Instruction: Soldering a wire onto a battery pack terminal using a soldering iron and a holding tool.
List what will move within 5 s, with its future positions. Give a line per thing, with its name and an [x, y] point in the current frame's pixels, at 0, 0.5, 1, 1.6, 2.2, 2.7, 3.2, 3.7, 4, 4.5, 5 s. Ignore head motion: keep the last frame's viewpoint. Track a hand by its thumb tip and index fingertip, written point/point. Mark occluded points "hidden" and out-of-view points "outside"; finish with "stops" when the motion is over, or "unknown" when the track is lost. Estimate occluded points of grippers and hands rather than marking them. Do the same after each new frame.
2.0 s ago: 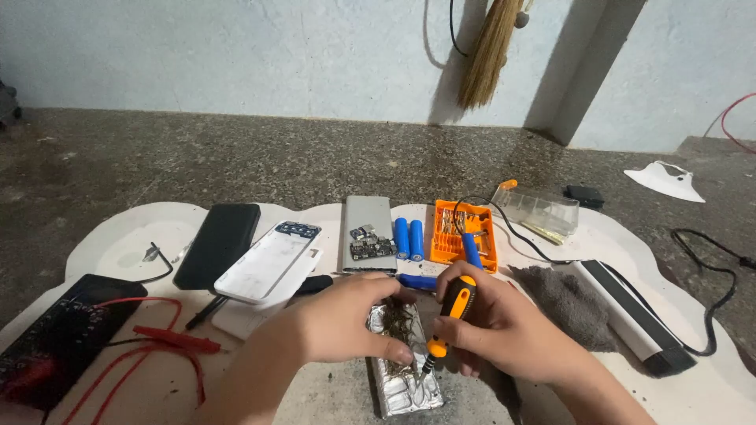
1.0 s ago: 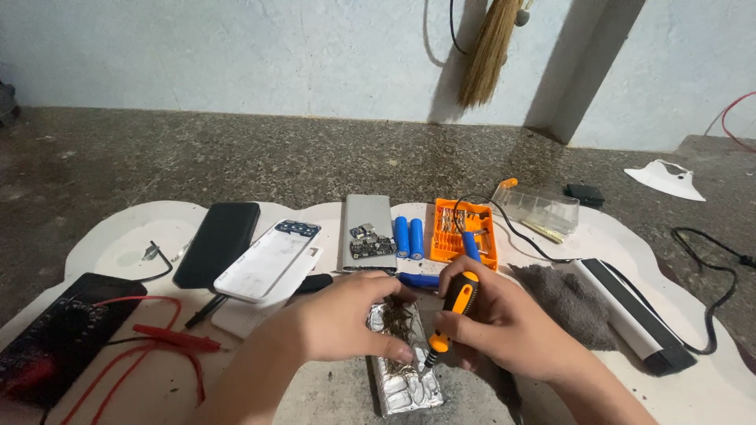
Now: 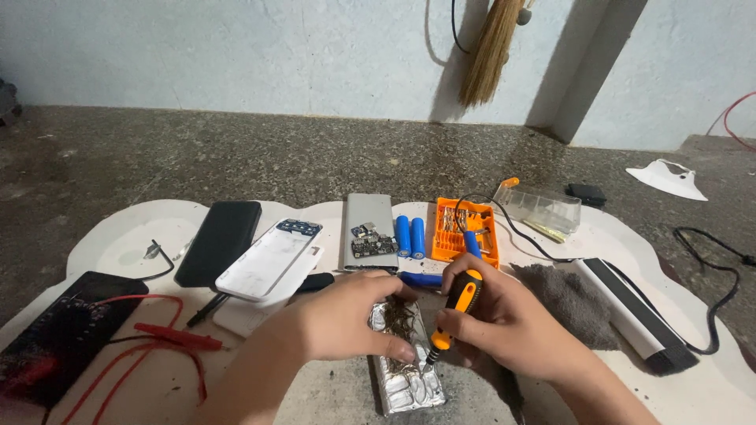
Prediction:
orange and black screwdriver: [452, 315] [447, 324] [450, 319] [451, 320] [451, 323] [446, 334] [451, 322] [450, 321] stops
right hand: [438, 316]/[449, 297] [433, 329]/[446, 311] [436, 322]/[445, 304] [438, 323]/[447, 304] [435, 326]/[443, 307] [430, 337]/[442, 321] [435, 325]/[448, 307] [433, 325]/[444, 306] [433, 324]/[444, 307] [437, 318]/[450, 301] [436, 314]/[447, 301]

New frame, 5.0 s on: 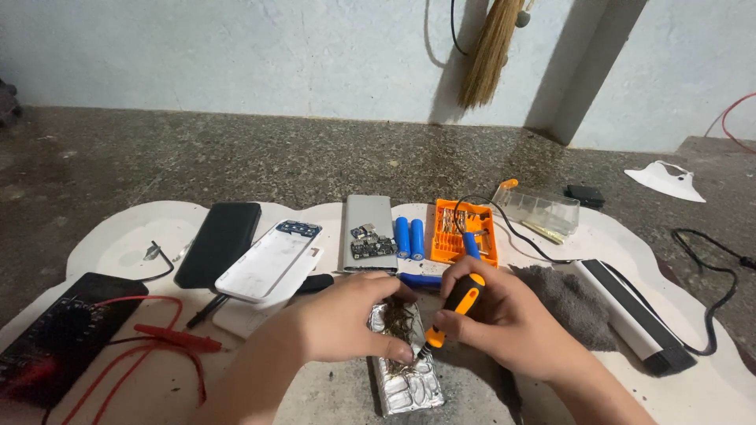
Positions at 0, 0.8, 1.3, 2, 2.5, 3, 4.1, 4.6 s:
left hand: [410, 354]/[413, 303] [404, 331]/[412, 303] stops

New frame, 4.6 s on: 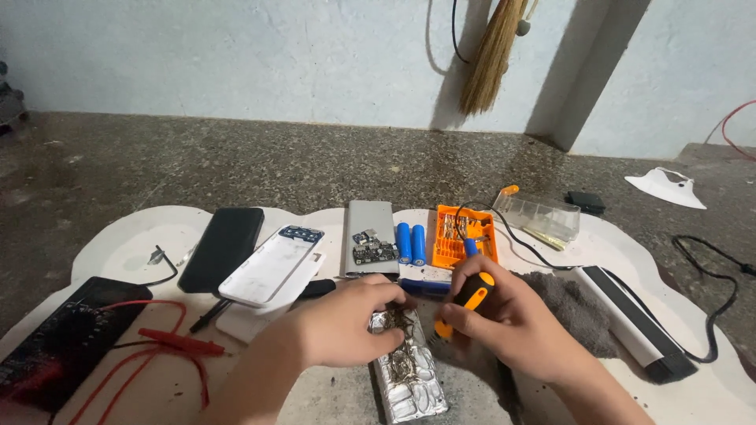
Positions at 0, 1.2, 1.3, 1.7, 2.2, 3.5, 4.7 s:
orange and black screwdriver: [457, 314] [463, 309] [459, 309] [443, 321] [441, 322] stops
left hand: [403, 334]/[406, 308] [395, 334]/[407, 304] [394, 333]/[409, 308] [387, 334]/[412, 312] [388, 333]/[411, 311] [386, 334]/[413, 312] [388, 326]/[395, 320]
right hand: [443, 310]/[458, 300] [450, 304]/[465, 293] [449, 302]/[464, 293] [431, 320]/[444, 307] [429, 322]/[440, 308] [427, 319]/[439, 306] [428, 315]/[437, 302]

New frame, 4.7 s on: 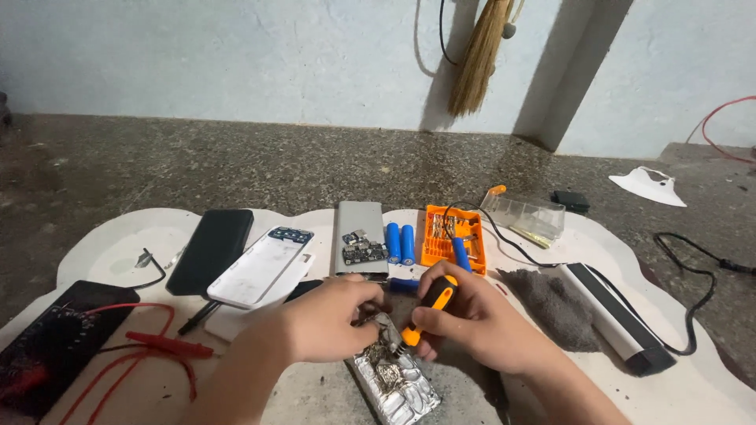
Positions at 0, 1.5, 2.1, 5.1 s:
orange and black screwdriver: [425, 315] [434, 305] [438, 304] [446, 265]
left hand: [376, 325]/[384, 319] [378, 319]/[380, 323] [379, 320]/[380, 320] outside
right hand: [415, 314]/[424, 301] [424, 301]/[438, 289] [426, 297]/[441, 288] [442, 261]/[449, 252]

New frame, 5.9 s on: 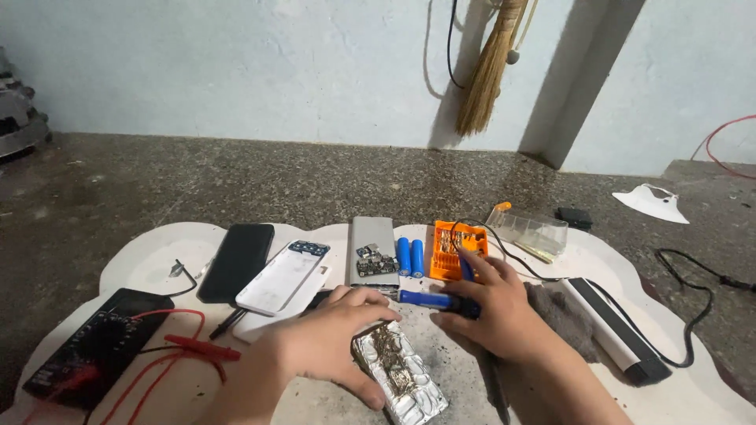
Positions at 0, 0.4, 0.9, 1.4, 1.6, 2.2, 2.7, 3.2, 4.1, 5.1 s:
orange and black screwdriver: [484, 295] [498, 304] [498, 304] [498, 304] [498, 304] hidden hidden hidden hidden hidden
silver foil battery pack: [398, 375] [413, 359] [420, 344] [430, 336] [412, 339] [401, 349] stops
blue-handled screwdriver: [416, 299] [489, 261] [502, 251] [505, 250] [502, 254] [476, 284] [479, 290] stops
left hand: [380, 404]/[402, 320] [402, 393]/[395, 312] [403, 347]/[407, 296] [399, 333]/[410, 307] [381, 338]/[403, 317] [365, 319]/[384, 317] [383, 327]/[389, 327] [390, 329]/[384, 337] stops
right hand: [441, 322]/[445, 294] [514, 245]/[508, 251] [514, 243]/[516, 244] [512, 247]/[510, 243] [509, 248]/[508, 253] [469, 280]/[477, 277] [466, 285]/[478, 285] [469, 284]/[483, 284] [469, 288]/[475, 283] [468, 285]/[473, 280]

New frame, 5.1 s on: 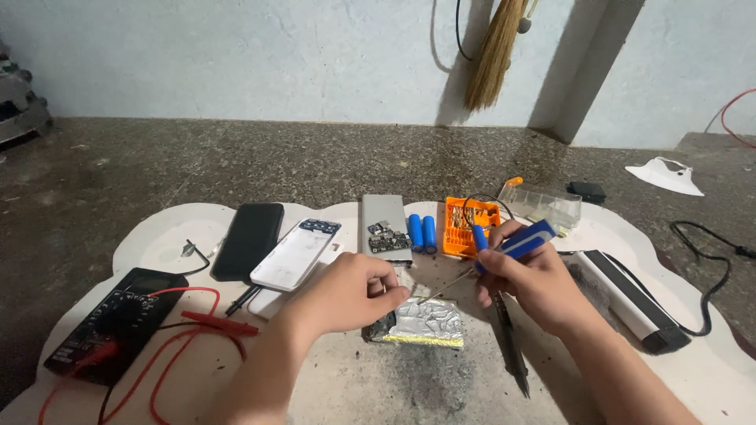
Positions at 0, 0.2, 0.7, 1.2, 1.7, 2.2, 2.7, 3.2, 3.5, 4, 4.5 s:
blue-handled screwdriver: [495, 257] [495, 256] [491, 260] [491, 261] [492, 257] [494, 256] [494, 260] [494, 269] [501, 273] stops
left hand: [401, 296]/[392, 307] [400, 296]/[392, 307] [401, 299]/[395, 311] [401, 299]/[394, 307] [400, 301]/[392, 309] [399, 302]/[392, 310] [400, 304]/[396, 302] [401, 304]/[396, 301] [398, 304]/[397, 301] [398, 302]/[396, 300] [401, 312]/[392, 296]
right hand: [480, 256]/[485, 251] [480, 258]/[486, 252] [480, 260]/[486, 254] [479, 262]/[484, 256] [480, 259]/[485, 254] [480, 256]/[485, 252] [482, 264]/[486, 260] [479, 274]/[486, 270] [478, 275]/[487, 272] stops

